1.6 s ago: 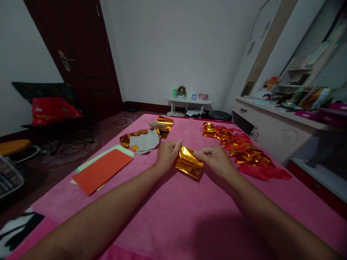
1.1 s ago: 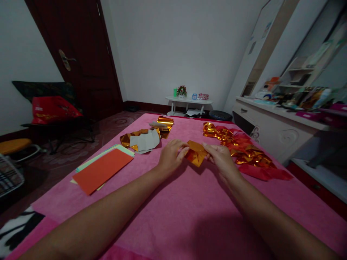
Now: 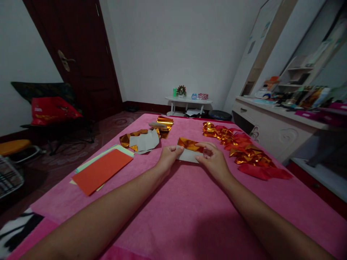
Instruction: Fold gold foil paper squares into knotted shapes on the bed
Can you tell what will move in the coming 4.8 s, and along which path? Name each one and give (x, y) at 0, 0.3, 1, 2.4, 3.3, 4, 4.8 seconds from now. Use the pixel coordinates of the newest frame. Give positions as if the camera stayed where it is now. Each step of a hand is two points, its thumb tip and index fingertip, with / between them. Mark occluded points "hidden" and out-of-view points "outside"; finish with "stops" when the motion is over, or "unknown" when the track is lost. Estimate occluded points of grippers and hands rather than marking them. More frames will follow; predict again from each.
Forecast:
gold foil paper square with white backing: (190, 150) (191, 155) (195, 160) (186, 147) (192, 157) (187, 150) (189, 161)
left hand: (187, 147)/(186, 152) (189, 148)/(188, 153) (190, 157)/(186, 162) (179, 141)/(178, 141) (189, 156)/(191, 138) (180, 148)/(185, 146) (183, 161)/(185, 155)
right hand: (198, 156)/(196, 146) (198, 154)/(198, 145) (205, 149)/(206, 142) (198, 154)/(199, 153) (204, 159)/(198, 157) (199, 149)/(197, 151) (200, 161)/(198, 160)

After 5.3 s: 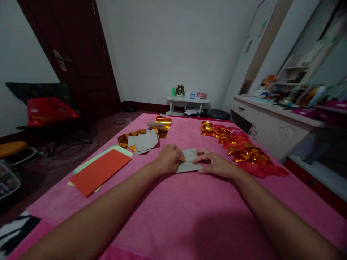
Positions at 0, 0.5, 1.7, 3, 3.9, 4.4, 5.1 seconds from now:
gold foil paper square with white backing: (188, 160) (187, 157) (185, 156) (188, 156) (187, 156) (185, 153) (186, 160)
right hand: (200, 170)/(194, 163) (196, 158)/(198, 164) (194, 161)/(197, 158) (195, 156)/(195, 156) (192, 156)/(190, 157) (193, 156)/(196, 163) (193, 166)/(194, 172)

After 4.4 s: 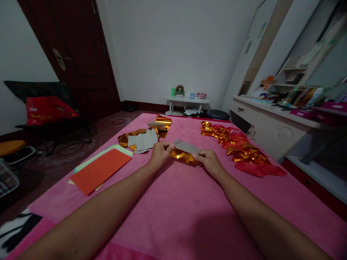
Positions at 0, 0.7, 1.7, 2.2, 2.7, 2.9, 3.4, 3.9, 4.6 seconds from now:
gold foil paper square with white backing: (184, 152) (186, 160) stops
left hand: (175, 146)/(174, 152) (186, 165)/(186, 165) (187, 172)/(188, 171) (185, 168)/(188, 168) (185, 165)/(184, 168) (184, 165)/(183, 167) (182, 164)/(181, 167) (184, 165)/(179, 167) (182, 164)/(183, 164)
right hand: (193, 155)/(196, 162) (193, 165)/(194, 172) (197, 171)/(190, 169) (194, 169)/(190, 169) (195, 169)/(191, 170) (194, 170)/(192, 171) (193, 168)/(193, 170) (193, 168)/(193, 170) (189, 167)/(190, 157)

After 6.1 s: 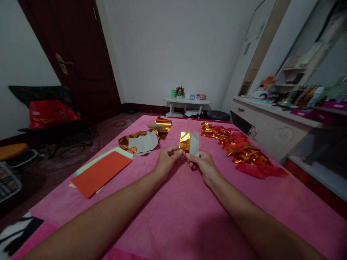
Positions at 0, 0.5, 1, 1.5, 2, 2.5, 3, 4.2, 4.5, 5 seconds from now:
gold foil paper square with white backing: (189, 145) (191, 151) (194, 149) (183, 144) (187, 144) (190, 145) (188, 145) (194, 148) (190, 149) (189, 167)
left hand: (184, 150)/(183, 151) (188, 154)/(184, 158) (191, 158)/(188, 159) (182, 150)/(180, 153) (187, 154)/(182, 155) (190, 157)/(184, 158) (190, 158)/(188, 160) (191, 158)/(188, 160) (185, 152)/(181, 158) (185, 162)/(175, 168)
right hand: (186, 154)/(189, 158) (185, 155)/(187, 158) (188, 155)/(189, 154) (194, 155)/(193, 145) (189, 154)/(188, 154) (188, 155)/(190, 155) (188, 155)/(190, 156) (188, 154)/(191, 158) (200, 147)/(196, 149) (187, 154)/(189, 157)

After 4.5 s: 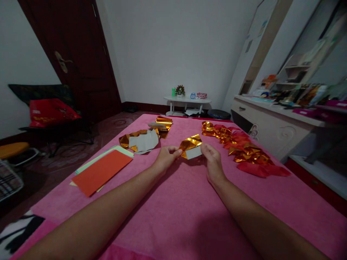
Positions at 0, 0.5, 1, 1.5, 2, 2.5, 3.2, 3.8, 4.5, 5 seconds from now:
gold foil paper square with white backing: (191, 147) (190, 165) (185, 167) (182, 166) (184, 170) (183, 165) (181, 164) (182, 162) (182, 164) (183, 165)
left hand: (186, 151)/(182, 157) (186, 161)/(177, 167) (184, 154)/(178, 158) (181, 156)/(181, 156) (184, 163)/(186, 163) (182, 176)/(189, 179) (174, 175)/(186, 176) (183, 179)/(186, 181) (177, 172)/(184, 175) (182, 172)/(183, 173)
right hand: (201, 145)/(197, 147) (188, 153)/(190, 156) (187, 156)/(188, 160) (191, 165)/(184, 165) (195, 172)/(185, 172) (193, 175)/(187, 174) (185, 171)/(185, 170) (188, 170)/(187, 168) (184, 173)/(183, 172) (182, 175)/(182, 173)

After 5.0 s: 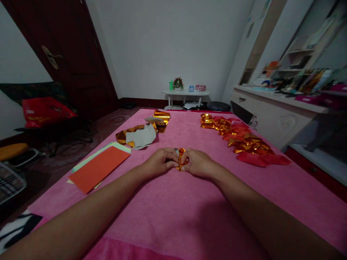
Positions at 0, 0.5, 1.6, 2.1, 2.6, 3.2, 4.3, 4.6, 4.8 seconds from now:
left hand: (180, 165)/(181, 166) (179, 162)/(181, 162) (177, 160)/(179, 163) (169, 153)/(179, 150) (176, 163)/(179, 160) (176, 164)/(179, 162) (177, 155)/(176, 158) (177, 154)/(174, 157) (176, 155)/(174, 154)
right hand: (180, 169)/(181, 166) (181, 169)/(181, 166) (181, 168)/(176, 168) (192, 161)/(191, 162) (198, 160)/(196, 163) (197, 161)/(195, 163) (193, 154)/(194, 158) stops

